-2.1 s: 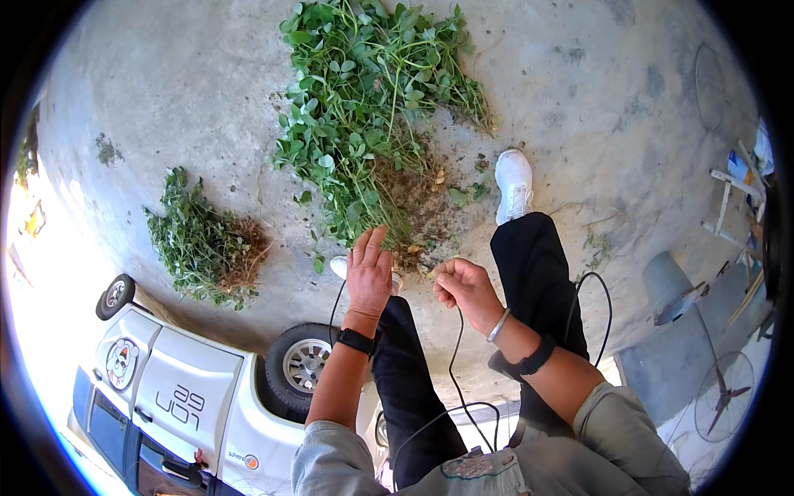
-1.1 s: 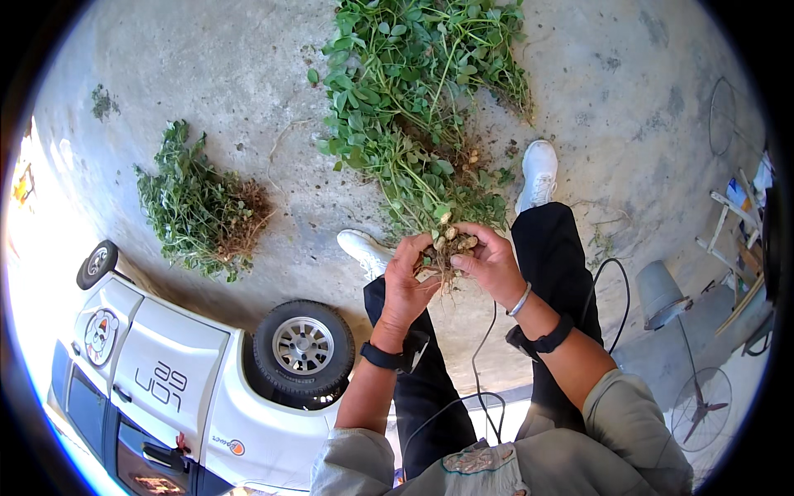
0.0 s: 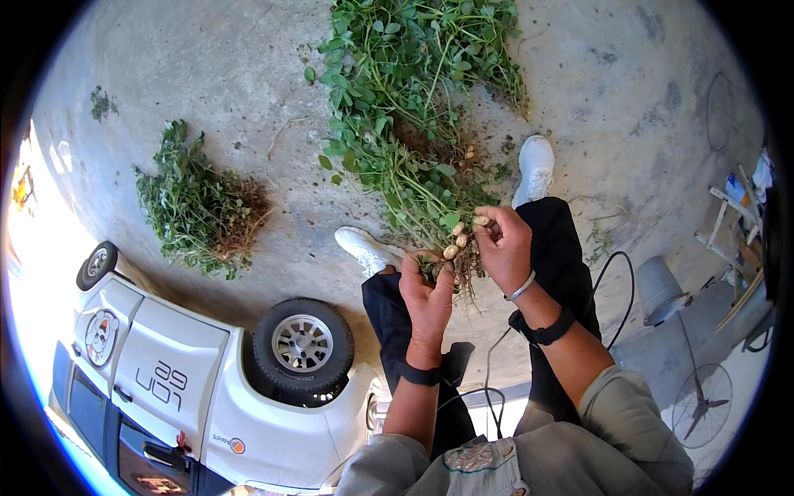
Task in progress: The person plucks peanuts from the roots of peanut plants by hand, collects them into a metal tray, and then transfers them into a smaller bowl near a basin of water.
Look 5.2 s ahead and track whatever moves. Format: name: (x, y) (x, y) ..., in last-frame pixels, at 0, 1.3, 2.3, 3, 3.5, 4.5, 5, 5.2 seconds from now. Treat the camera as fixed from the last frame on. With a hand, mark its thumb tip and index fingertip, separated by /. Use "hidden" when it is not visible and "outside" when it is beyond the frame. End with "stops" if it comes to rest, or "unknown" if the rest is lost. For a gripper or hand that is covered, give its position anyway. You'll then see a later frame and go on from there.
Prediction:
leafy peanut plant: (432, 208) (437, 189) (443, 183) (444, 180) (447, 183) (431, 190) (418, 205) (415, 227)
handful of peanuts: (484, 223) (502, 226) (498, 223) (498, 224) (491, 230) (483, 227) (477, 247) (500, 227)
left hand: (447, 268)/(434, 262) (433, 257)/(422, 235) (432, 223)/(428, 221) (447, 236)/(440, 222) (430, 226)/(433, 223) (440, 244)/(452, 216) (442, 263)/(446, 238) (443, 273)/(446, 249)
right hand: (481, 228)/(481, 214) (483, 221)/(491, 223) (474, 224)/(476, 217) (481, 225)/(484, 222) (474, 236)/(479, 237) (490, 222)/(482, 230) (465, 249)/(470, 239) (482, 224)/(485, 217)

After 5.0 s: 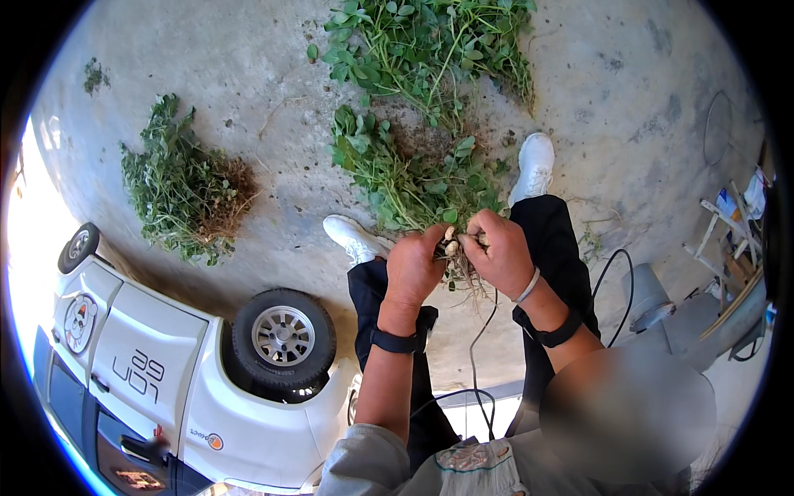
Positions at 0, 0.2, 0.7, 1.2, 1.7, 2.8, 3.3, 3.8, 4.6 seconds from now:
leafy peanut plant: (419, 192) (414, 216) (402, 205) (427, 224) (447, 206) (406, 212) (72, 260) (173, 192) (182, 187)
handful of peanuts: (480, 239) (506, 219) (479, 250) (498, 224) (473, 242) (474, 228) (431, 252) (428, 253) (427, 261)
left hand: (440, 255)/(446, 229) (441, 266)/(446, 240) (445, 256)/(452, 240) (438, 248)/(440, 220) (410, 226)/(405, 216) (371, 263)/(357, 243) (90, 333)/(80, 326) (209, 232)/(191, 217) (221, 263)/(219, 261)
right hand: (467, 240)/(473, 230) (488, 215)/(491, 207) (461, 261)/(473, 251) (502, 231)/(497, 217) (458, 242)/(450, 241) (472, 220)/(471, 222) (425, 243)/(423, 244) (421, 243)/(420, 241) (423, 257)/(421, 253)

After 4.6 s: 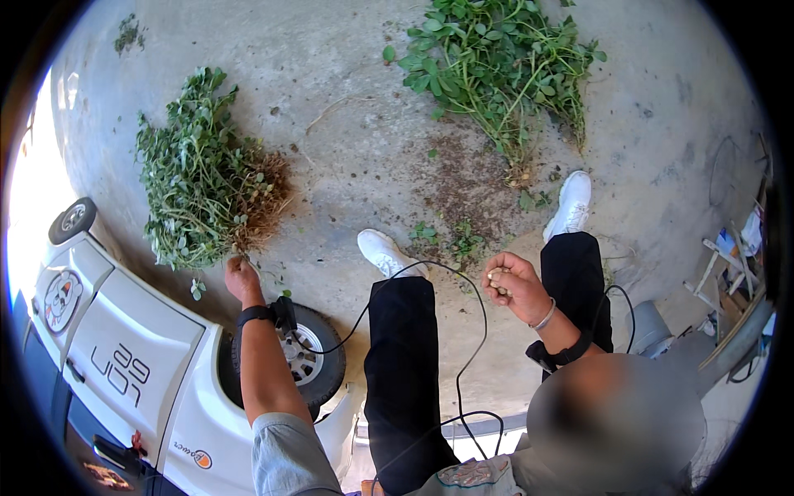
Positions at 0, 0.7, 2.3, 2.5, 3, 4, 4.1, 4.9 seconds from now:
large leafy peanut plant bunch: (502, 68) (502, 68) (502, 68) (491, 131) (540, 302) hidden hidden outside
handful of peanuts: (498, 281) (564, 288) (629, 247) (630, 255) (673, 390) hidden hidden hidden
left hand: (241, 261)/(238, 258) (472, 182)/(476, 172) (566, 148)/(564, 146) (542, 156)/(547, 157) (473, 342)/(506, 318) unknown
right hand: (494, 277)/(492, 273) (548, 267)/(544, 289) (603, 239)/(600, 243) (600, 242)/(598, 242) (601, 330)/(599, 317) unknown

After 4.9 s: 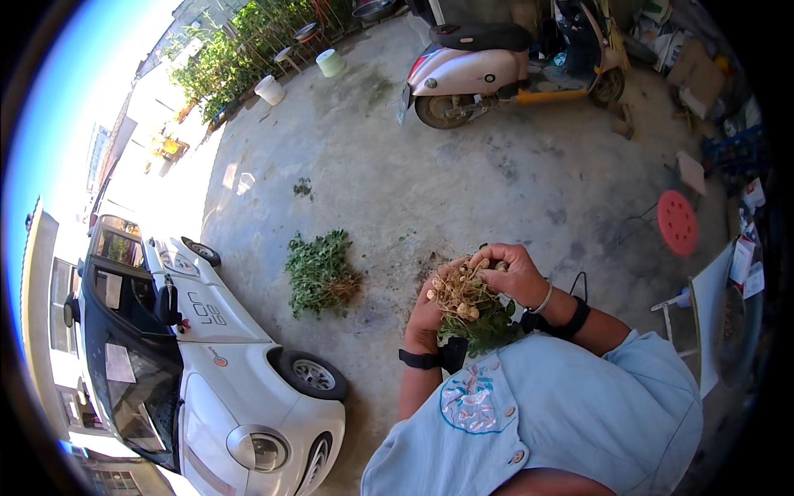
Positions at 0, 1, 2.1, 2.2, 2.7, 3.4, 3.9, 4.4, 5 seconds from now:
large leafy peanut plant bunch: (469, 308) (612, 298) (634, 278) (632, 283) (634, 284) (625, 290) (608, 295) (588, 304) (583, 298)
handful of peanuts: (496, 267) (709, 272) (733, 317) (733, 317) (733, 317) (733, 317) (733, 317) hidden hidden
handful of peanuts: hidden hidden hidden hidden hidden (648, 262) (628, 273) (605, 271) (622, 260)
left hand: (461, 284)/(464, 261) (627, 266)/(630, 267) (649, 244)/(651, 234) (649, 245)/(651, 236) (640, 263)/(640, 251) (633, 267)/(631, 255) (619, 273)/(616, 261) (607, 288)/(601, 278) (594, 282)/(586, 274)
right hand: (481, 275)/(475, 269) (661, 278)/(661, 273) (716, 317)/(712, 317) (709, 300)/(707, 300) (670, 260)/(666, 246) (644, 266)/(645, 263) (631, 254)/(627, 258) (606, 257)/(601, 255) (615, 263)/(615, 263)

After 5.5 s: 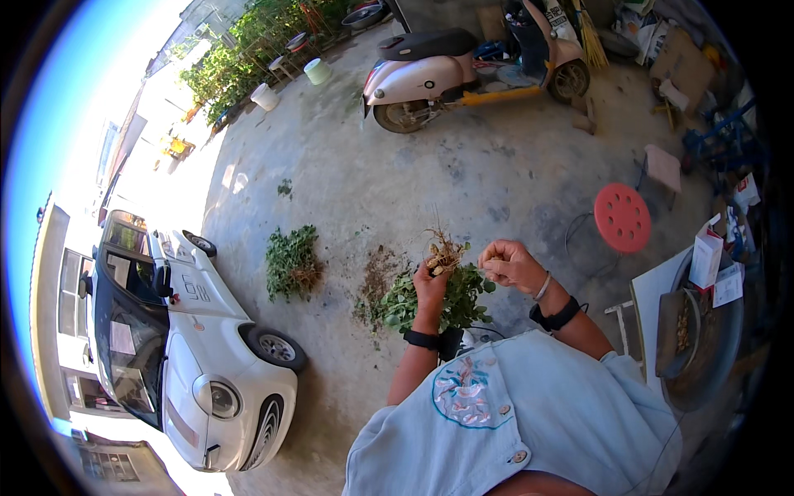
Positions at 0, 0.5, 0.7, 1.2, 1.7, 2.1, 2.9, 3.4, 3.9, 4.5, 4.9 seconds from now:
large leafy peanut plant bunch: (444, 285) (475, 291) (476, 296) (457, 287) (469, 294) (472, 292) (486, 296) (486, 299) (494, 300) (486, 287) (498, 290)
handful of peanuts: (493, 263) (485, 254) (485, 261) (490, 270) (502, 288) (509, 303) (518, 271) (548, 253) (524, 264) (512, 245) (510, 243)
left hand: (449, 268)/(443, 257) (464, 272)/(465, 259) (468, 275)/(470, 262) (470, 281)/(470, 266) (478, 305)/(486, 289) (490, 301)/(495, 285) (494, 310)/(503, 292) (482, 296)/(485, 279) (498, 286)/(505, 273) (495, 260)/(495, 250) (490, 262)/(494, 253)
right hand: (484, 266)/(483, 268) (478, 261)/(478, 251) (477, 269)/(479, 259) (483, 276)/(486, 264) (497, 304)/(494, 303) (503, 288)/(494, 287) (509, 271)/(504, 275) (549, 237)/(548, 244) (509, 274)/(506, 265) (508, 250)/(513, 245) (502, 247)/(503, 237)

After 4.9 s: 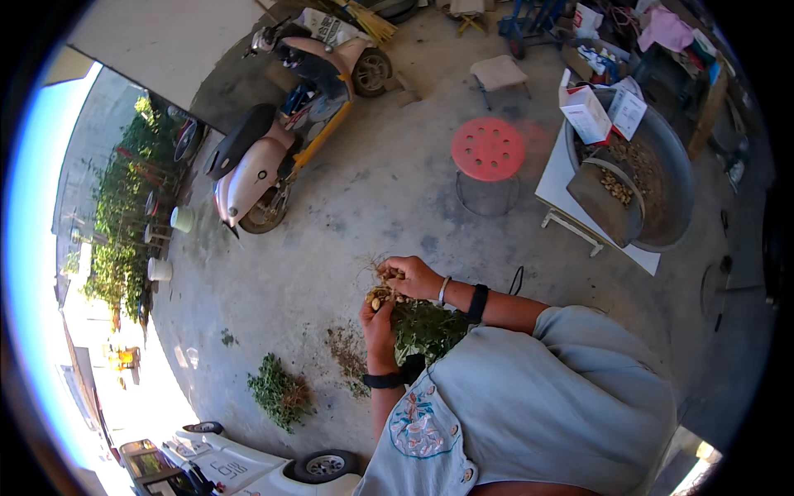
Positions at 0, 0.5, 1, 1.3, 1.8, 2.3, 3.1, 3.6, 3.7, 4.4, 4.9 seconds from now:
large leafy peanut plant bunch: (416, 316) (432, 308) (428, 294) (426, 296) (433, 295) (403, 295) (417, 292) (441, 294) (440, 294) (445, 292) (459, 269)
handful of peanuts: (393, 273) (434, 242) (431, 262) (427, 260) (447, 232) (419, 264) (478, 273) (476, 272) (476, 274) (590, 212) (614, 212)
left hand: (391, 300)/(388, 291) (404, 280)/(399, 277) (402, 268)/(400, 265) (404, 268)/(402, 266) (409, 268)/(404, 267) (415, 268)/(413, 267) (450, 276)/(450, 267) (449, 270)/(447, 263) (450, 270)/(449, 263) (448, 266)/(445, 257) (446, 254)/(444, 242)
right hand: (389, 282)/(384, 273) (420, 244)/(428, 247) (425, 270)/(421, 260) (424, 265)/(421, 258) (437, 236)/(442, 236) (413, 272)/(408, 257) (472, 276)/(464, 278) (470, 267)/(465, 265) (469, 270)/(465, 270) (591, 200)/(590, 201) (618, 206)/(616, 207)

